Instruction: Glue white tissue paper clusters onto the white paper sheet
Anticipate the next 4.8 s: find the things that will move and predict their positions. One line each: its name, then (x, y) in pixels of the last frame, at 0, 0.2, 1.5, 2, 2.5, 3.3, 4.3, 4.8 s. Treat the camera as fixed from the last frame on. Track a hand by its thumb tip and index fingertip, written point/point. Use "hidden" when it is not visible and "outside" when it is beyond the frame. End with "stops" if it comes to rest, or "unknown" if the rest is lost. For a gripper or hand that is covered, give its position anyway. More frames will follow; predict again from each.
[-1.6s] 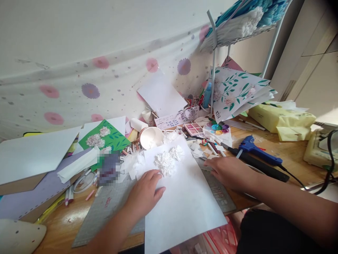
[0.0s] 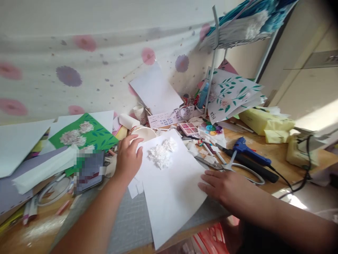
blue hot glue gun: (249, 151) (249, 151) (217, 180) (216, 185) (218, 191) (219, 194) (221, 198) (220, 195)
left hand: (141, 146)/(144, 141) (151, 154)/(155, 151) (159, 179)/(168, 184) stops

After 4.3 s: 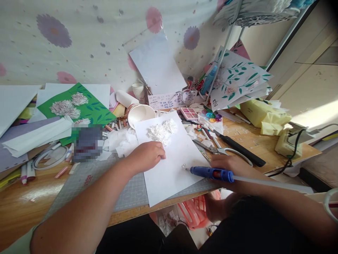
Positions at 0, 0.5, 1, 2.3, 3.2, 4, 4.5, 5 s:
blue hot glue gun: (212, 174) (211, 172) (210, 170) (213, 172) (208, 159) (258, 122) (240, 135) (247, 134)

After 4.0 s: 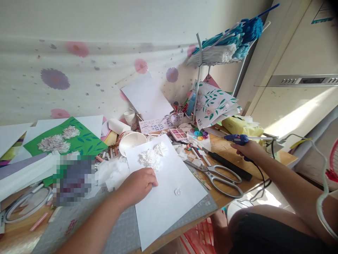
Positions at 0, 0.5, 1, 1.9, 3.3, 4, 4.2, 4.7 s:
blue hot glue gun: (237, 139) (227, 151) (232, 150) (232, 154) stops
wooden craft stick: hidden hidden hidden hidden (204, 132) (209, 120) (195, 126) hidden
right hand: (233, 144)/(239, 154) (231, 154)/(234, 154) (225, 149)/(227, 143) (196, 165)/(196, 164) (204, 138)/(202, 138) (201, 116)/(203, 127) (189, 129)/(192, 136) (179, 148)/(182, 148)

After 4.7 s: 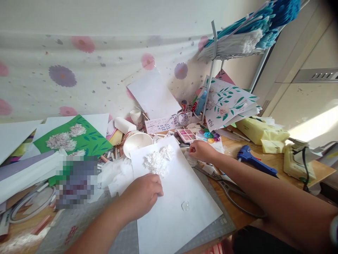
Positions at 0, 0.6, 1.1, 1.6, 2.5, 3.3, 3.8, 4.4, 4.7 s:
wooden craft stick: hidden hidden (197, 174) (191, 187) hidden hidden hidden (182, 189) (182, 187)
small white tissue piece: hidden (180, 186) (184, 199) (188, 204) stops
small white tissue piece: hidden hidden hidden hidden hidden (180, 184) (176, 194) (181, 204) (182, 204)
left hand: (151, 194)/(161, 201) (174, 190)/(177, 187) (179, 195)/(181, 201) (183, 197)/(184, 203) (172, 185)/(176, 186) (174, 186)/(176, 183) (174, 192)/(175, 196) (174, 198)/(175, 202) (175, 198)/(177, 204)
right hand: (188, 151)/(190, 151) (187, 189)/(185, 191) (192, 159)/(189, 170) (184, 173)/(189, 186) (205, 162)/(200, 158) (187, 180)/(186, 181) (181, 176)/(178, 177) (174, 179)/(182, 186) (173, 177)/(181, 185)

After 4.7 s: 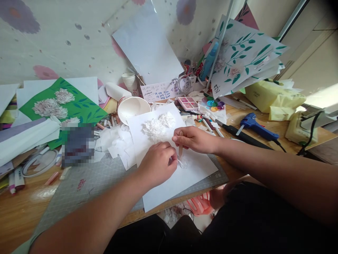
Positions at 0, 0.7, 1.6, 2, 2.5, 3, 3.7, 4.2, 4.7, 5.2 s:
wooden craft stick: (180, 148) (183, 153) hidden hidden hidden (198, 146) (182, 152) hidden hidden hidden
small white tissue piece: hidden hidden hidden hidden (179, 149) (178, 168) (179, 167) (181, 165) (186, 163) (186, 163)
left hand: (172, 159)/(175, 163) (181, 166)/(179, 162) (170, 148)/(173, 150) (171, 147)/(175, 144) (175, 150)/(175, 151) (174, 167)/(174, 168) (177, 156)/(173, 159) (178, 171)/(172, 162) (180, 172)/(175, 169) (174, 161)/(173, 166)
right hand: (171, 139)/(179, 146) (172, 144)/(182, 149) (214, 128)/(210, 129) (209, 133)/(207, 134) (183, 148)/(180, 149) (189, 138)/(190, 152) (178, 160)/(177, 161) (175, 156)/(174, 161) (210, 103)/(212, 115) (201, 130)/(194, 128)

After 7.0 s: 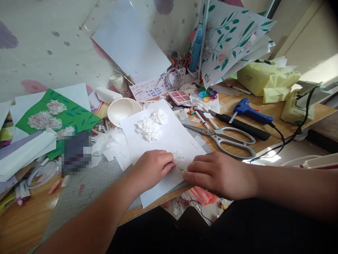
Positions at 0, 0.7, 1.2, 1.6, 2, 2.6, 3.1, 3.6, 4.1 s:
green pencil-like tool: (183, 171) (179, 167) (179, 171) (178, 167) (184, 176) (187, 162) (188, 152) (182, 158) (187, 170)
left hand: (173, 164)/(170, 170) (170, 160)/(171, 167) (173, 162)/(175, 161) (168, 161)/(171, 166) (167, 161)/(169, 165) (171, 162)/(173, 167) (172, 169)/(169, 170) (173, 167)/(172, 168) (169, 163)/(169, 167)
right hand: (195, 183)/(187, 181) (186, 185)/(187, 182) (183, 188)/(186, 187) (182, 185)/(184, 184) (192, 194)/(187, 187) (201, 151)/(196, 146) (191, 167)/(190, 165) (185, 166)/(182, 167) (195, 185)/(192, 185)

